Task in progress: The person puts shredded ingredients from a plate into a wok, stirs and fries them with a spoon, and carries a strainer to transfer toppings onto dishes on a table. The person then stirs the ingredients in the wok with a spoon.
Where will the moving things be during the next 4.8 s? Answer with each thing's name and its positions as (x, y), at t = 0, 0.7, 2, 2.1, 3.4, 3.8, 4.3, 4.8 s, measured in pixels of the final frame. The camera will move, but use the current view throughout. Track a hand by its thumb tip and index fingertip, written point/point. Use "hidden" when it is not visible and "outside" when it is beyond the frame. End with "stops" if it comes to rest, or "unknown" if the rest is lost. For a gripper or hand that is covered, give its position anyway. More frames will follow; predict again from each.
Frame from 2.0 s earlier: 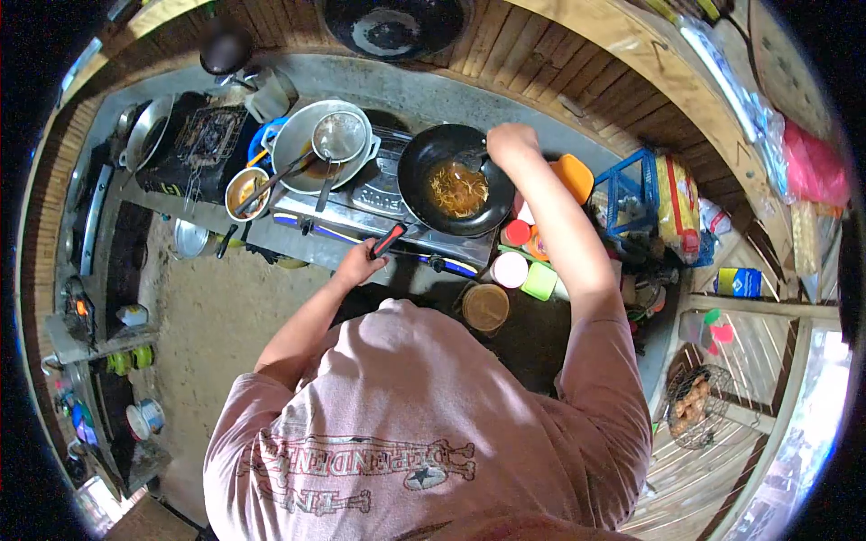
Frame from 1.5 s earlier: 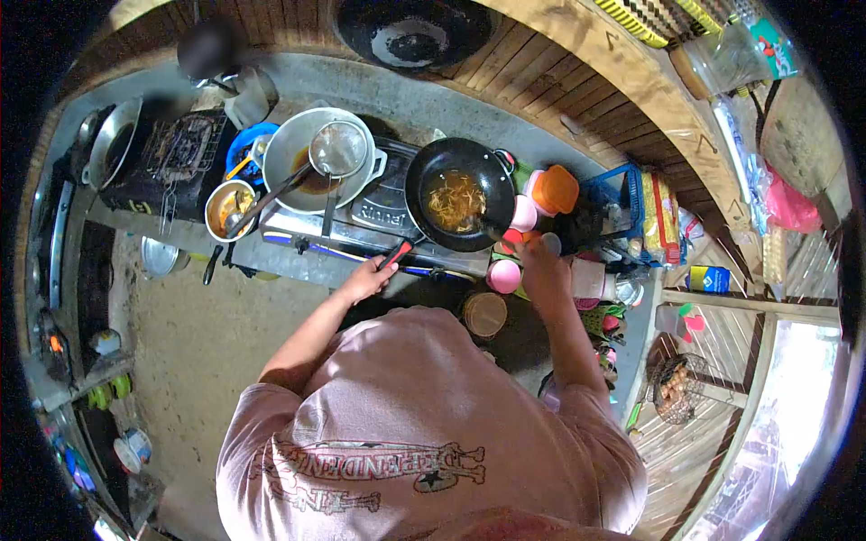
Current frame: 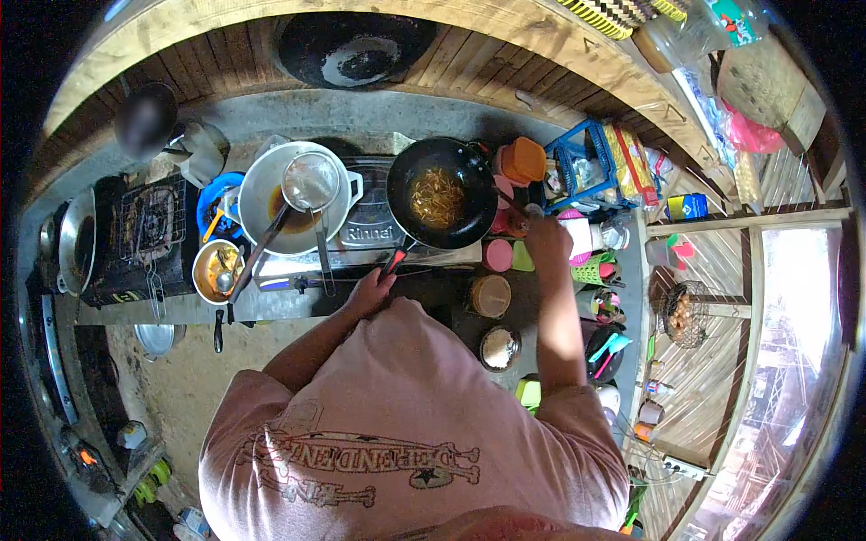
metal spoon with wooden handle: (502, 196) (483, 232) (469, 216) (470, 222) (478, 218) (496, 236) (527, 244) (525, 233)
left hand: (395, 273)/(386, 276) (397, 278)/(389, 283) (396, 275)/(388, 280) (396, 275)/(388, 278) (400, 277)/(386, 280) (405, 277)/(394, 282) (414, 277)/(406, 280) (413, 279)/(407, 286)
right hand: (536, 219)/(537, 219) (507, 239)/(506, 243) (500, 225)/(504, 223) (494, 230)/(495, 229) (498, 251)/(492, 233) (510, 277)/(506, 254) (544, 279)/(539, 261) (547, 260)/(540, 243)

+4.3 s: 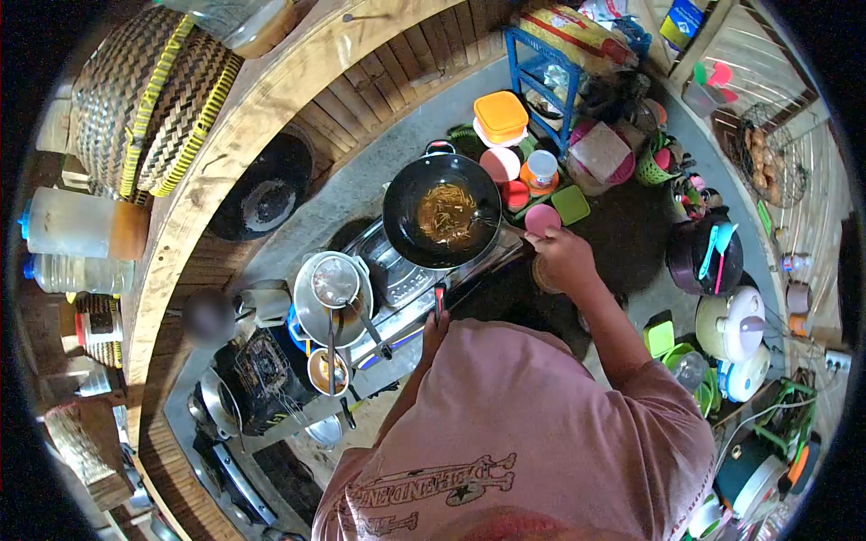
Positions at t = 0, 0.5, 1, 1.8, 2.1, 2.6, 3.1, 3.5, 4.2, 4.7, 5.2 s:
metal spoon with wooden handle: (505, 226) (498, 214) (508, 221) (451, 224) (449, 225) (463, 182) (469, 180) (459, 178) (450, 223) (438, 241) (451, 255)
black wok with red handle: (442, 211) (441, 211) (441, 209) (441, 210) (441, 210) (439, 211) (437, 211) (434, 214) (427, 218) stops
right hand: (548, 247)/(531, 232) (544, 222)/(524, 211) (552, 228)/(534, 219) (476, 237)/(473, 232) (476, 239)/(469, 231) (490, 186)/(488, 184) (504, 187)/(497, 177) (500, 182)/(488, 171) (491, 236)/(488, 225) (472, 247)/(467, 237) (490, 278)/(479, 264)

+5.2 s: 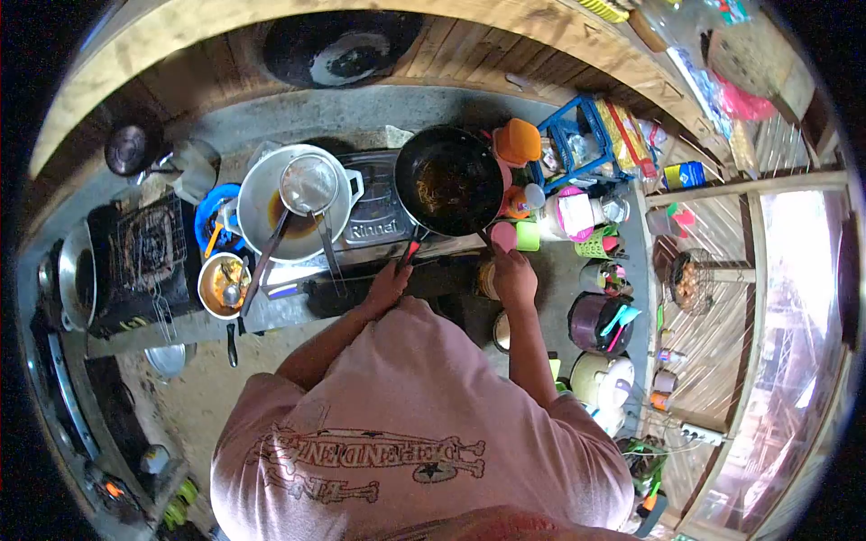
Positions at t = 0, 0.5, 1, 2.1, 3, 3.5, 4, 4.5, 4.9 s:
metal spoon with wooden handle: (474, 223) (478, 190) (522, 199) (517, 189) (469, 208) (505, 198) (492, 204) (485, 208) (501, 186)
right hand: (500, 259)/(495, 243) (499, 217)/(499, 215) (536, 228)/(534, 221) (529, 216)/(527, 206) (493, 231)/(488, 225) (525, 220)/(523, 211) (514, 224)/(511, 213) (508, 229)/(503, 223) (519, 217)/(517, 205)

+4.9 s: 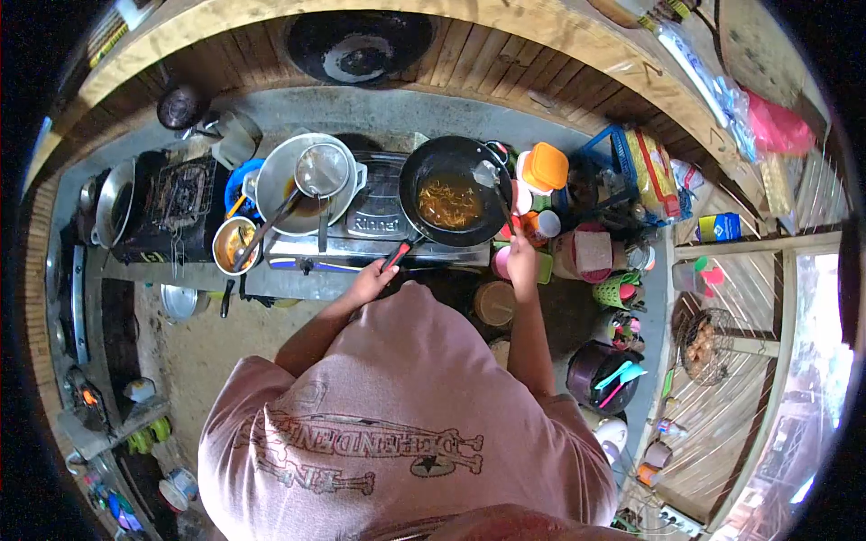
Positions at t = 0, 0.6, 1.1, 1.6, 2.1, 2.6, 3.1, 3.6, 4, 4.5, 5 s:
metal spoon with wooden handle: (501, 200) (508, 194) (498, 194) (507, 196) (506, 204) (482, 211) (476, 206) (467, 230) (499, 212) (502, 231) (527, 219)
left hand: (397, 266)/(392, 269) (397, 266)/(389, 269) (397, 265)/(390, 270) (397, 265)/(392, 269) (398, 266)/(394, 268) (398, 264)/(393, 268) (397, 263)/(390, 269) (395, 264)/(389, 268) (395, 261)/(386, 265) (398, 264)/(393, 270) (414, 272)/(405, 279)
right hand: (515, 235)/(516, 223) (529, 229)/(528, 218) (519, 228)/(520, 221) (526, 230)/(525, 217) (523, 235)/(522, 224) (512, 243)/(508, 234) (505, 234)/(504, 224) (487, 275)/(483, 260) (511, 240)/(514, 236) (520, 277)/(516, 261) (536, 256)/(537, 242)

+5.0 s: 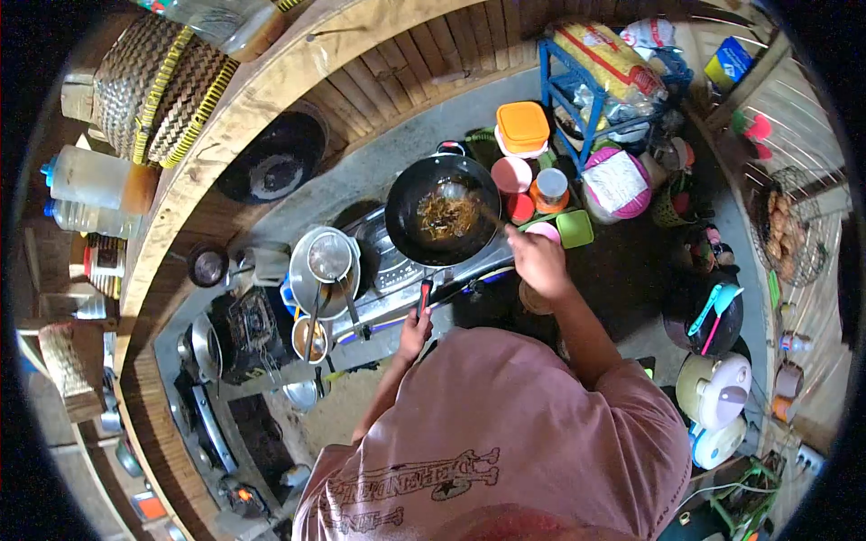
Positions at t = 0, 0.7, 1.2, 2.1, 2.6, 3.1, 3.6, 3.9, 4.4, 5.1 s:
metal spoon with wooden handle: (483, 210) (489, 230) (497, 229) (481, 239) (472, 226) (466, 224) (472, 215) (456, 234) (461, 229) (469, 224)
right hand: (515, 240)/(510, 225) (532, 252)/(517, 239) (546, 252)/(530, 238) (515, 255)/(503, 244) (504, 242)/(491, 232) (496, 242)/(487, 231) (501, 238)/(494, 226) (489, 244)/(482, 234) (496, 243)/(489, 230) (505, 241)/(497, 230)

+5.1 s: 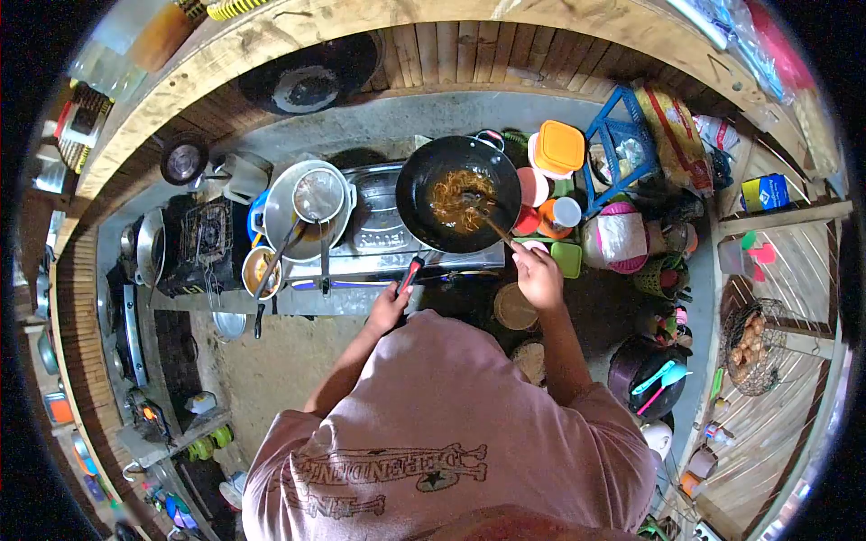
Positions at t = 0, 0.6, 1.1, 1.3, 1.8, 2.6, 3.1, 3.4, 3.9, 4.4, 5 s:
metal spoon with wooden handle: (492, 225) (508, 239) (508, 235) (509, 231) (514, 224) (498, 240) (470, 215) (424, 223) (329, 217) (311, 220) (302, 242)
round metal mesh strainer: (318, 196) (318, 196) (318, 196) (318, 196) (318, 196) (318, 196) (318, 196) (318, 194) (272, 188) (265, 200) (295, 186)
left hand: (411, 286)/(404, 293) (407, 286)/(402, 294) (407, 292)/(400, 302) (417, 301)/(414, 311) (440, 295)/(436, 304) (404, 292)/(410, 295) (327, 269)/(302, 262) (323, 270)/(308, 258) (278, 280)/(275, 272) (276, 284)/(270, 277) (299, 286)/(294, 276)
right hand: (521, 255)/(518, 241) (550, 263)/(547, 256) (552, 258)/(551, 251) (555, 254)/(552, 248) (561, 254)/(558, 245) (545, 259)/(543, 252) (523, 257)/(515, 249) (473, 268)/(467, 257) (360, 253)/(360, 236) (338, 258)/(336, 241) (317, 279)/(321, 259)

